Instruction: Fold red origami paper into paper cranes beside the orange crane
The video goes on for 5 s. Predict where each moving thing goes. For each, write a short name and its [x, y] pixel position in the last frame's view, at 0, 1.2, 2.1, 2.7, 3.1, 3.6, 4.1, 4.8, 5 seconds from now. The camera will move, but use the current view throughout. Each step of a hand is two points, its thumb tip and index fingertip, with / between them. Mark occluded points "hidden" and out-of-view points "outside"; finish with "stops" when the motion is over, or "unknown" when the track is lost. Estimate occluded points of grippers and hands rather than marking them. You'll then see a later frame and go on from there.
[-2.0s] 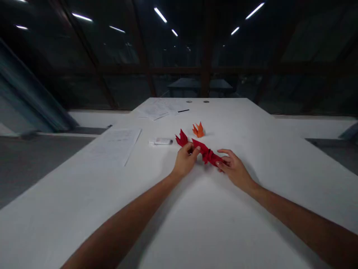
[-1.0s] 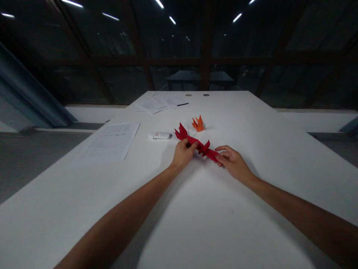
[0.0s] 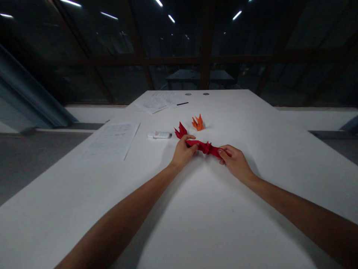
left hand: [199, 145]/[195, 139] [201, 143]/[198, 141] [199, 140]/[197, 142] [197, 138]/[195, 139] [197, 143]/[193, 140] [192, 141]/[186, 138] [194, 143]/[189, 139] [195, 140]/[192, 140] [192, 139]/[191, 139]
right hand: [218, 149]/[217, 153] [221, 148]/[222, 147] [221, 148]/[221, 147] [221, 149]/[221, 147] [222, 149]/[222, 146] stops

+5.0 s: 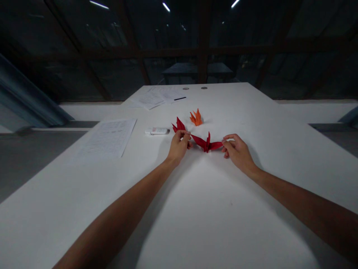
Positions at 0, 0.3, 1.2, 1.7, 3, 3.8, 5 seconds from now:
red paper crane: [207, 146] [209, 143] [222, 120] stops
red paper crane: [179, 126] [180, 128] [202, 135] [203, 136] [202, 141] stops
left hand: [190, 134]/[189, 134] [178, 130]/[176, 128] [196, 141]/[198, 142] [201, 144]/[199, 138] [203, 140]/[204, 138] [203, 142]/[205, 141] [202, 138]/[200, 143]
right hand: [222, 141]/[223, 141] [222, 141]/[223, 138] [208, 137]/[207, 133] [207, 140]/[207, 142] [208, 141]/[209, 133] [211, 136]/[210, 136] [205, 140]/[205, 144]

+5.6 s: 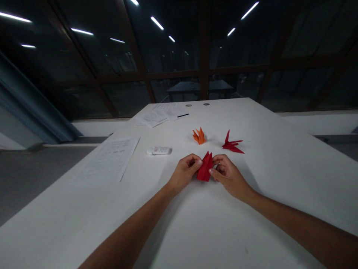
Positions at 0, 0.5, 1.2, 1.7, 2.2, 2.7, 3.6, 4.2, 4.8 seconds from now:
red paper crane: [205, 168] [206, 170] [199, 164] [200, 164] [197, 163] [205, 174] [208, 171] [213, 161] [215, 159]
left hand: [203, 160]/[201, 165] [206, 164]/[202, 165] [195, 154]/[193, 154] [195, 155]/[196, 156] [189, 151]/[189, 154] [199, 159]/[199, 158] [205, 166]/[198, 155] [201, 162]/[193, 153] [206, 167]/[204, 156]
right hand: [210, 170]/[212, 162] [212, 169]/[214, 157] [212, 176]/[213, 176] [215, 171]/[219, 171] [213, 169]/[213, 168] [209, 173]/[209, 163] [210, 168]/[213, 166] [218, 164]/[220, 163] [219, 162]/[221, 161]

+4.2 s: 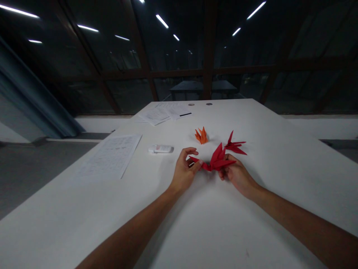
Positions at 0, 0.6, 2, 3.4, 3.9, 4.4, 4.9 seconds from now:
red paper crane: [216, 161] [218, 159] [207, 164] [214, 159] [210, 158] [211, 166] [211, 168]
left hand: [203, 161]/[196, 152] [209, 166]/[206, 155] [203, 162]/[203, 150] [192, 159]/[186, 143] [204, 161]/[206, 159] [204, 160]/[204, 161] [212, 164]/[207, 156]
right hand: [221, 164]/[222, 163] [222, 162]/[224, 162] [216, 167]/[216, 157] [220, 164]/[214, 162] [220, 165]/[214, 164] [216, 168]/[219, 164] [214, 166]/[216, 161]

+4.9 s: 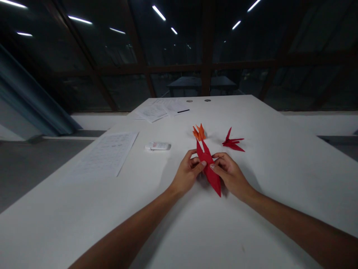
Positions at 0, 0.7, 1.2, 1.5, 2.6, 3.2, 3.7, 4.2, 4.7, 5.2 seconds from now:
red paper crane: [208, 166] [208, 168] [206, 168] [206, 166] [209, 170] [208, 176] [206, 170] [205, 168] [204, 170] [208, 174]
left hand: [209, 162]/[204, 153] [209, 165]/[208, 164] [208, 163]/[203, 164] [205, 160]/[200, 151] [208, 163]/[204, 156] [208, 172]/[202, 168] [208, 166]/[200, 163] [204, 159]/[199, 160] [206, 161]/[199, 163] [204, 159]/[203, 164]
right hand: [211, 164]/[213, 158] [212, 165]/[210, 167] [208, 167]/[206, 168] [210, 166]/[210, 154] [214, 164]/[214, 159] [211, 170]/[208, 165] [211, 168]/[210, 164] [210, 164]/[212, 160] [215, 165]/[213, 151] [212, 165]/[207, 157]

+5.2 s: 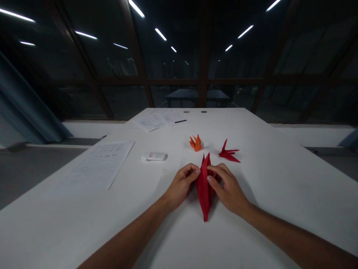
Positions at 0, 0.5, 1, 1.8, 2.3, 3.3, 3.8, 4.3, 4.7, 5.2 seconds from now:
red paper crane: [205, 186] [202, 187] [202, 182] [207, 171] [206, 171] [196, 172] [197, 164] [200, 176] [202, 176] [204, 183]
left hand: [201, 171]/[200, 175] [201, 168]/[200, 165] [195, 166]/[194, 162] [197, 177]/[201, 165] [192, 164]/[192, 164] [188, 161]/[189, 163] [184, 155]/[184, 156] [194, 161]/[192, 165] [193, 155]/[192, 163] [197, 160]/[196, 166]
right hand: [209, 177]/[204, 169] [211, 175]/[208, 179] [211, 172]/[214, 177] [215, 169]/[217, 169] [217, 170]/[216, 171] [211, 181]/[211, 178] [213, 177]/[207, 175] [208, 181]/[205, 181] [215, 190]/[208, 188] [217, 206]/[213, 207]

